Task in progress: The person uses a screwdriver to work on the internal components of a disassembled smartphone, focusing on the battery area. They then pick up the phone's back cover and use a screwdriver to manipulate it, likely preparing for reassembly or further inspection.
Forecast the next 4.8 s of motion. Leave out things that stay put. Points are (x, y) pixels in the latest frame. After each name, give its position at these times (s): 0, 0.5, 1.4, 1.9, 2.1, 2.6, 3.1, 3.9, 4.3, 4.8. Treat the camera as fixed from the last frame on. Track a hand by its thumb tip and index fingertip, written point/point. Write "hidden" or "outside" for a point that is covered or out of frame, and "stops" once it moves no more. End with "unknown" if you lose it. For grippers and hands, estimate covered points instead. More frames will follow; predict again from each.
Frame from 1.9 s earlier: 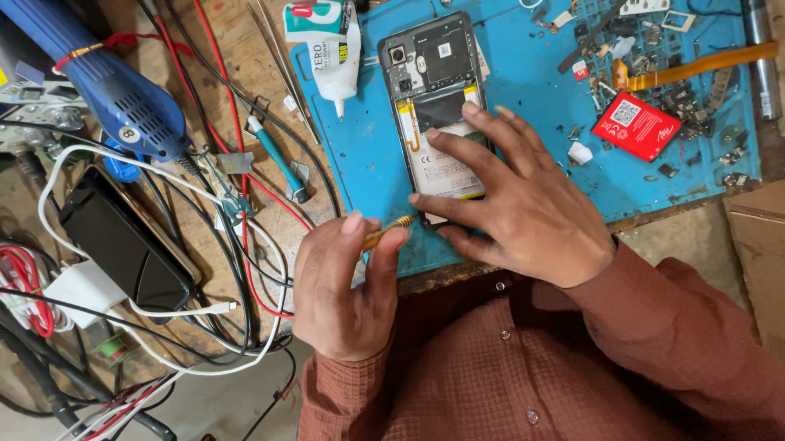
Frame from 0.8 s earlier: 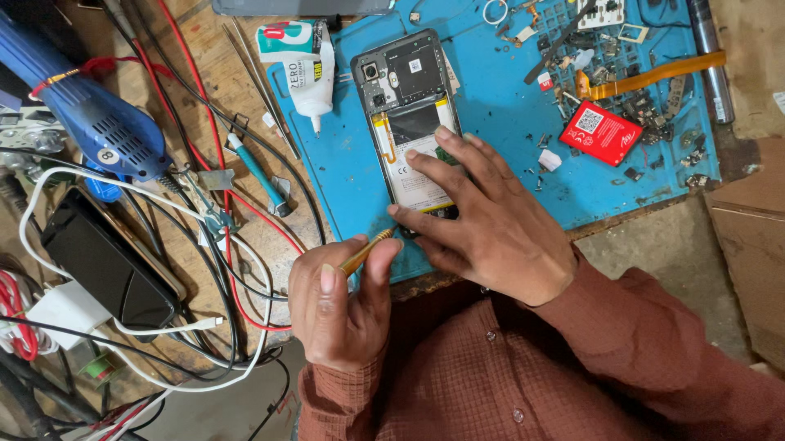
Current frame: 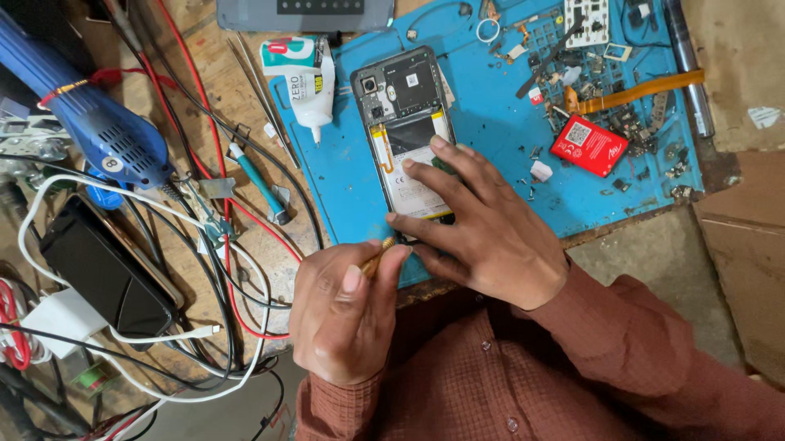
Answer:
gold precision screwdriver: (378, 256) (387, 248) (383, 246) (377, 259) (380, 266) (376, 256) (364, 270) (362, 275) (360, 281) (299, 272)
left hand: (402, 248)/(352, 258) (396, 246)/(369, 244) (394, 246)/(354, 250) (409, 255)/(356, 264) (398, 251)/(360, 257) (397, 257)/(347, 269) (388, 266)/(329, 288) (373, 284)/(327, 305) (379, 281)/(326, 310) (289, 282)/(234, 311)

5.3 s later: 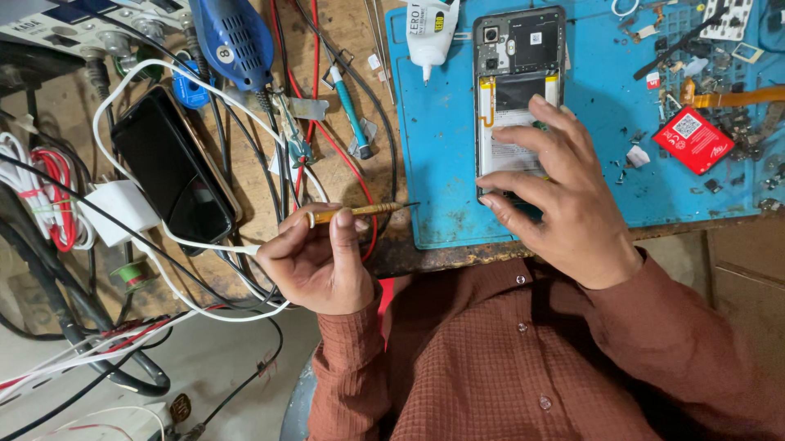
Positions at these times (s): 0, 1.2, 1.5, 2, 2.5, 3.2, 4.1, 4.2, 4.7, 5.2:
gold precision screwdriver: (364, 211) (369, 211) (373, 210) (376, 208) (376, 207) (356, 205) (325, 214) (325, 214) (333, 219) (340, 208)
opened smartphone with exposed battery: (519, 107) (519, 107) (519, 107) (519, 107) (519, 107) (519, 107) (519, 107) (519, 107) (538, 76) (592, 62)
left hand: (344, 217)/(302, 227) (352, 217)/(313, 222) (357, 217)/(319, 220) (359, 215)/(321, 218) (360, 214)/(323, 217) (328, 219)/(298, 218) (295, 232)/(261, 218) (296, 232)/(263, 217) (305, 226)/(281, 213) (310, 221)/(285, 207)
right hand: (487, 203)/(487, 191) (424, 129)/(436, 123) (419, 121)/(427, 120) (433, 158)/(425, 142) (428, 163)/(411, 137) (485, 219)/(512, 148) (492, 208)/(551, 131) (483, 212)/(545, 127) (531, 179)/(608, 107) (611, 144)/(632, 91)

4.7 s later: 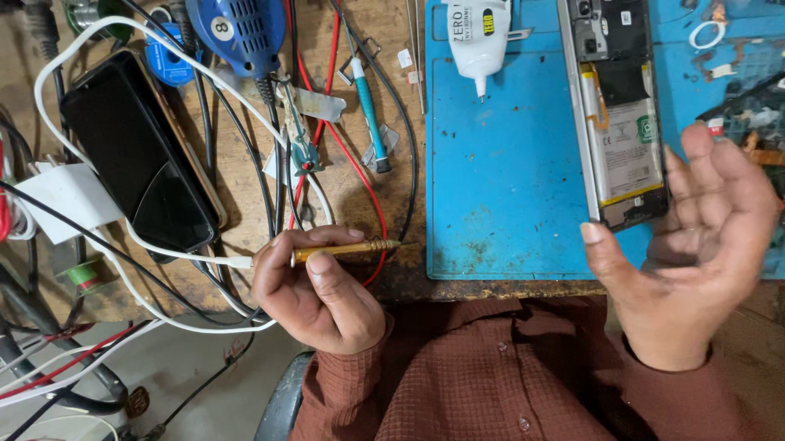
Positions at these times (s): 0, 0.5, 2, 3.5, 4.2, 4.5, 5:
gold precision screwdriver: (351, 249) (360, 236) (384, 218) (492, 116) (479, 133) stops
opened smartphone with exposed battery: (617, 108) (683, 101) (573, 137) stops
left hand: (320, 261)/(289, 241) (327, 255)/(295, 234) (374, 227)/(323, 208) (523, 170)/(519, 142) (649, 250)/(616, 162) (634, 246)/(616, 156) (544, 101)/(532, 56)
right hand: (588, 225)/(713, 166) (709, 211)/(732, 147) (574, 269)/(668, 176) (595, 250)/(652, 200) (727, 303)/outside outside outside

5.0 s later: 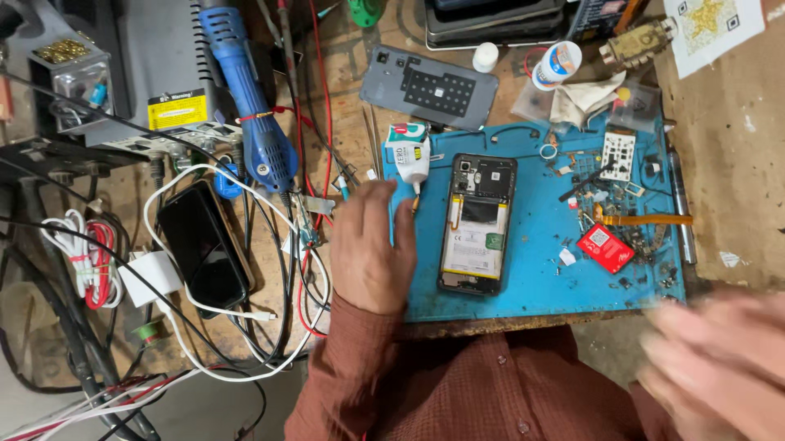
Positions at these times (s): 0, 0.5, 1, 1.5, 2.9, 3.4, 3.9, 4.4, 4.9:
grey phone back cover: (429, 87) (435, 84) (406, 151) (486, 239) (524, 205) (512, 211) (499, 216) (497, 221) (495, 227)
green-handled tool with metal shaft: (364, 11) (364, 11) (364, 11) (364, 11) (364, 11) (364, 11) (364, 11) (364, 11) outside
left hand: (405, 205)/(389, 187) (405, 83)/(354, 61) (315, 175)/(320, 163) (325, 236)/(315, 229) (414, 267)/(398, 250) (410, 292)/(399, 281) (358, 142)/(317, 97) outside outside
right hand: (591, 331)/(584, 306) (531, 274)/(533, 245) (568, 242)/(543, 169) (556, 221)/(520, 210) (592, 217)/(548, 206) (591, 214)/(546, 201) (578, 209)/(530, 197) (589, 211)/(530, 201) (603, 216)/(528, 206)

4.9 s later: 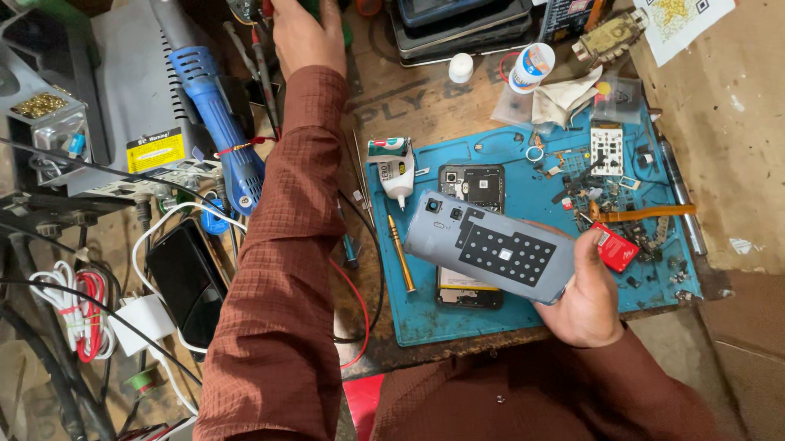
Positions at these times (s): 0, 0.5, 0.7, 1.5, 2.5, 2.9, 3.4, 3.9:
grey phone back cover: (489, 246) (501, 243) (491, 252) (486, 258) (485, 262) stops
green-handled tool with metal shaft: (329, 15) (255, 264) (427, 389) (465, 368) (452, 371) (449, 368) (449, 369) (456, 370)
left hand: outside (275, 331)/(177, 258) (426, 410)/(401, 322) (467, 368)/(459, 316) (455, 373)/(449, 322) (452, 371)/(446, 321) (451, 372)/(447, 323) (458, 377)/(454, 327)
right hand: (598, 229)/(520, 223) (615, 235)/(531, 224) (607, 243)/(526, 230) (567, 257)/(525, 236) (551, 276)/(519, 238) stops

